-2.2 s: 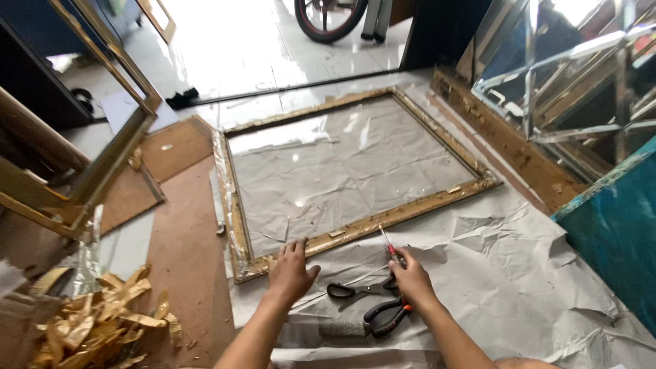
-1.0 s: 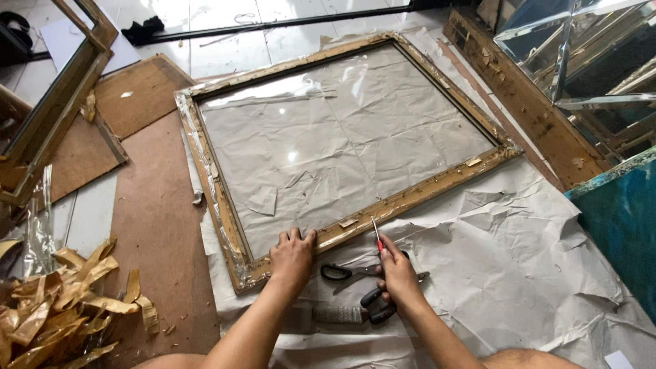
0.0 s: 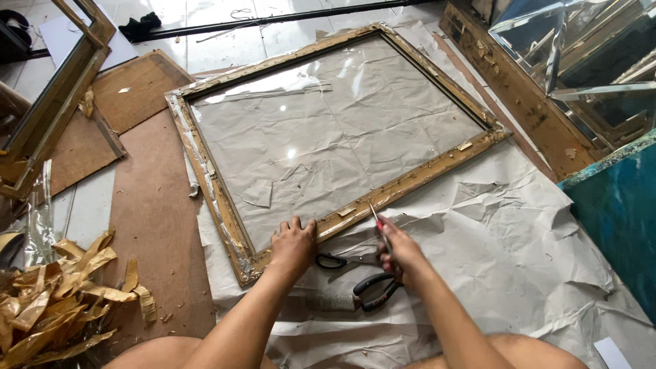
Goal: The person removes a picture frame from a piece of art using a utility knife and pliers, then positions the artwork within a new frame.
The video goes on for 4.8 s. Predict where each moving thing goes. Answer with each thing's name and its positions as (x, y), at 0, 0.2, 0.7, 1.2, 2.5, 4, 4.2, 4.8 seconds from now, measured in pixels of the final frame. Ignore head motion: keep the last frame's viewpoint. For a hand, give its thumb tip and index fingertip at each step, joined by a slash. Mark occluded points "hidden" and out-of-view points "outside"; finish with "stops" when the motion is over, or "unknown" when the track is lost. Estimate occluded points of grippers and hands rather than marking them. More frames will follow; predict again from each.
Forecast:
red and grey screwdriver: (381, 228) (375, 230) (378, 221) (374, 222) (380, 226) (375, 233) (371, 234) (364, 228)
black-handled scissors: (348, 261) (348, 261) (348, 261) (348, 261) (383, 300) (363, 317) stops
cleaver with wrapped handle: (346, 301) (346, 301) (346, 301) (346, 301) (348, 320) (383, 290) stops
left hand: (311, 243)/(313, 224) (309, 240)/(313, 221) (308, 238)/(312, 221) (307, 241)/(314, 223) (343, 304)/(346, 295) (328, 248)/(315, 208) (319, 246)/(315, 223) (315, 241)/(314, 225)
right hand: (386, 226)/(380, 218) (379, 237)/(374, 226) (383, 221)/(375, 214) (375, 231)/(370, 215) (383, 229)/(379, 219) (376, 243)/(371, 224) (374, 242)/(368, 225) (364, 239)/(362, 223)

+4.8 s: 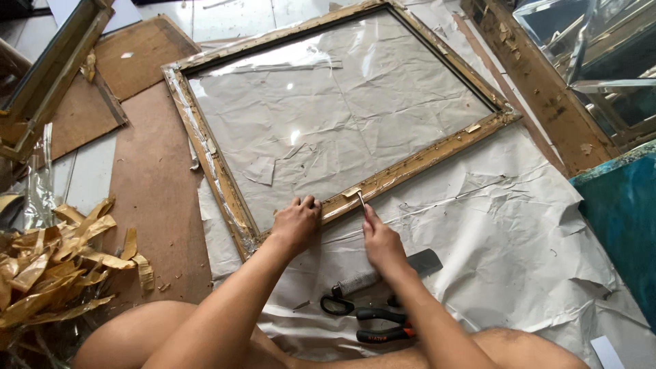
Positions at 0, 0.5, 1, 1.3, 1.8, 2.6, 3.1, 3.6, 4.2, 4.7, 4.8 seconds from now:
wooden picture frame with glass: (330, 115) (329, 119) (323, 118) (325, 118) (325, 119) (326, 115) (323, 116) (321, 116) (309, 121) (302, 127) (307, 122)
red and grey screwdriver: (367, 213) (369, 214) (365, 221) (360, 220) (363, 219) (360, 213) (357, 211) (357, 208) (459, 209) (493, 204) (493, 204)
black and orange pliers: (390, 325) (390, 325) (390, 325) (390, 325) (390, 325) (390, 325) (390, 325) (390, 325) (390, 325) (371, 339) (368, 341)
left hand: (317, 223)/(317, 207) (316, 223)/(318, 206) (314, 219)/(318, 205) (322, 228)/(318, 209) (321, 224)/(318, 210) (320, 219)/(318, 210) (320, 224)/(319, 211) (318, 222)/(317, 212) (326, 236)/(318, 211) (332, 242)/(326, 213) (339, 244)/(336, 216)
right hand: (366, 225)/(365, 208) (369, 220)/(366, 207) (363, 228)/(360, 213) (361, 230)/(357, 213) (362, 229)/(360, 213) (363, 224)/(363, 207) (353, 220)/(356, 205) (355, 207)/(354, 201) (445, 236)/(449, 228) (370, 324)/(371, 304) (371, 326)/(373, 310)

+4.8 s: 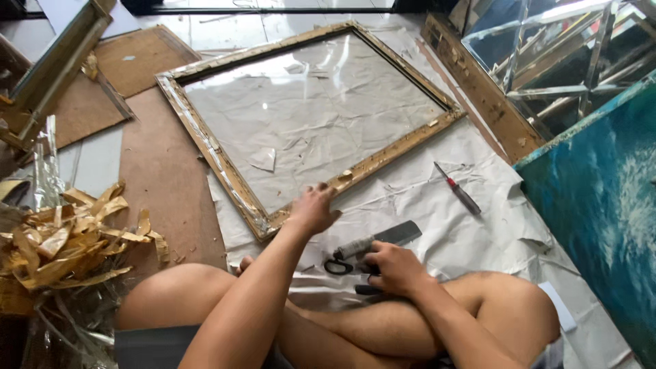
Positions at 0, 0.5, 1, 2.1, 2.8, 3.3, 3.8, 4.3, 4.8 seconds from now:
wooden picture frame with glass: (305, 118) (305, 118) (305, 118) (323, 113) (329, 108) stops
black and orange pliers: (371, 281) (356, 198) (300, 195) (381, 157) (383, 169) (377, 165) (377, 170) (373, 173) (370, 176)
black-handled scissors: (352, 264) (352, 264) (374, 246) (461, 231) stops
cleaver with wrapped handle: (377, 241) (377, 241) (431, 251) (491, 263) stops
left hand: (339, 214)/(335, 193) (357, 178)/(363, 195) (300, 180)/(303, 189) (337, 191)/(324, 173) (319, 205)/(320, 186) stops
right hand: (369, 280)/(370, 267) (365, 218)/(376, 201) (394, 262)/(387, 243) (374, 159)/(375, 176) (377, 178)/(387, 194) (375, 182)/(378, 175) (382, 183)/(382, 179) (367, 180)/(380, 195) (366, 191)/(373, 189)

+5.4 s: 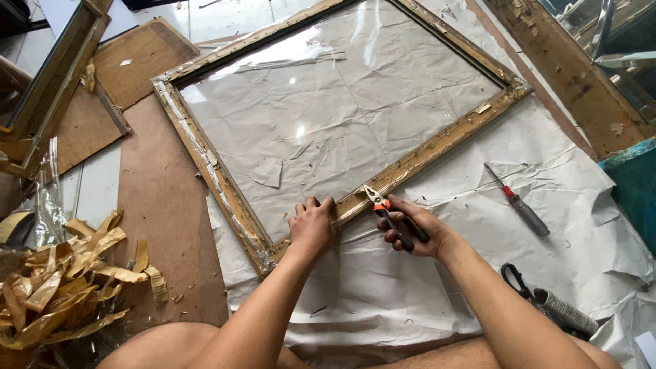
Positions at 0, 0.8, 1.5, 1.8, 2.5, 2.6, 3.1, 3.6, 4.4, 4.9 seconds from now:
black and orange pliers: (391, 215) (397, 194) (394, 188) (392, 194) (383, 218) (364, 239) (397, 194) (387, 204) (385, 216) (388, 265)
small wood chip: (362, 192) (362, 192) (362, 192) (362, 192) (362, 196) (338, 229) (355, 226) stops
left hand: (333, 231)/(332, 208) (333, 231)/(331, 208) (333, 230)/(331, 208) (334, 233)/(331, 208) (324, 222)/(328, 213) (330, 224)/(330, 219) (337, 228)/(331, 215) (329, 224)/(332, 213) (329, 230)/(328, 212) (344, 228)/(346, 218)
right hand: (388, 197)/(399, 218) (400, 208)/(402, 199) (399, 201)/(402, 193) (385, 203)/(404, 212) (373, 217)/(379, 234) (358, 252)/(361, 254) (394, 210)/(404, 207) (386, 220)/(395, 213) (371, 219)/(385, 233) (375, 217)/(381, 219)

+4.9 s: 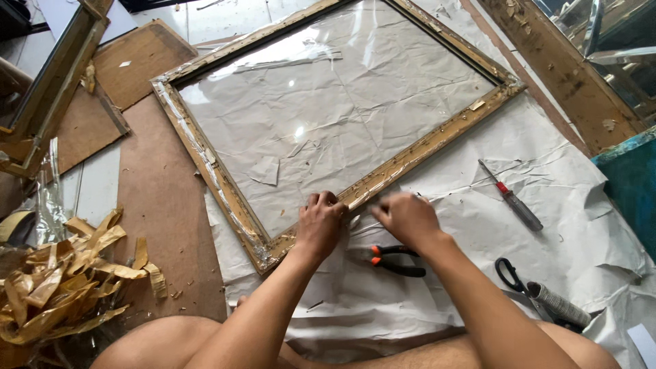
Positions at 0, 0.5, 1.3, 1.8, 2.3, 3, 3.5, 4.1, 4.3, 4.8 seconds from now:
red and grey screwdriver: (508, 195) (508, 195) (502, 170) (370, 242) (361, 240) (362, 232) (362, 233) (410, 189) (403, 182) (399, 180)
left hand: (343, 223)/(344, 214) (341, 219)/(342, 213) (333, 229)/(324, 205) (315, 235)/(304, 216) (312, 233)/(304, 217) (316, 231)/(305, 217) (319, 229)/(307, 215) (332, 226)/(315, 206) stops
right hand: (373, 212)/(379, 214) (386, 200)/(377, 192) (495, 189)/(501, 189) (381, 236)/(375, 230) (368, 236)/(366, 230) (367, 223)/(367, 232) (354, 220)/(376, 251) (402, 182)/(425, 196) (396, 177)/(419, 186) (393, 183)/(415, 188)

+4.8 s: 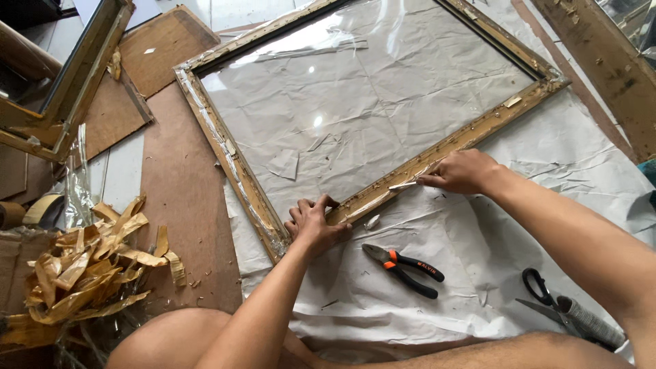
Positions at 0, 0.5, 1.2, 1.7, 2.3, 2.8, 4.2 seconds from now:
wooden picture frame with glass: (359, 98) (358, 101) (333, 119) (325, 114) (331, 115) (335, 117) (354, 102)
red and grey screwdriver: (425, 180) (389, 214) (384, 232) (369, 221) (372, 213) (475, 228) (489, 233)
black and orange pliers: (402, 266) (402, 266) (402, 266) (402, 266) (402, 266) (402, 266) (418, 214)
left hand: (351, 226)/(335, 207) (350, 228)/(336, 208) (342, 224)/(333, 208) (339, 225)/(334, 205) (336, 223)/(333, 206) (343, 204)/(339, 184) (334, 255)/(336, 222)
right hand: (418, 182)/(440, 188) (373, 212)/(408, 221) (382, 226)/(372, 231) (364, 217)/(357, 222) (375, 205)/(372, 214) (474, 244)/(480, 229) (430, 200)/(426, 227)

